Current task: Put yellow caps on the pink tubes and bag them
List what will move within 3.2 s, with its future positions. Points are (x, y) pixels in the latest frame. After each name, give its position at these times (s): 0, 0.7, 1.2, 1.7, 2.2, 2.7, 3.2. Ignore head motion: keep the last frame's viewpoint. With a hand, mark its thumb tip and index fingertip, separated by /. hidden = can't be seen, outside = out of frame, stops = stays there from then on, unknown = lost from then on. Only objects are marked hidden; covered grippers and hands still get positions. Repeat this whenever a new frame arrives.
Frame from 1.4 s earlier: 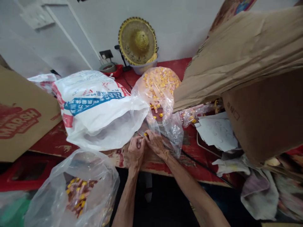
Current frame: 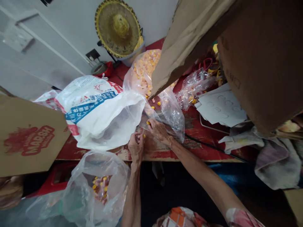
bunch of pink tubes with yellow caps: (141, 137) (141, 139) (138, 143) (135, 148) (132, 153) (89, 191) hidden
left hand: (140, 134)/(139, 135) (139, 136)/(137, 136) (143, 136)/(142, 136) (144, 137)/(144, 140) (134, 148)/(134, 148) (89, 186)/(90, 182) (134, 145)/(137, 142)

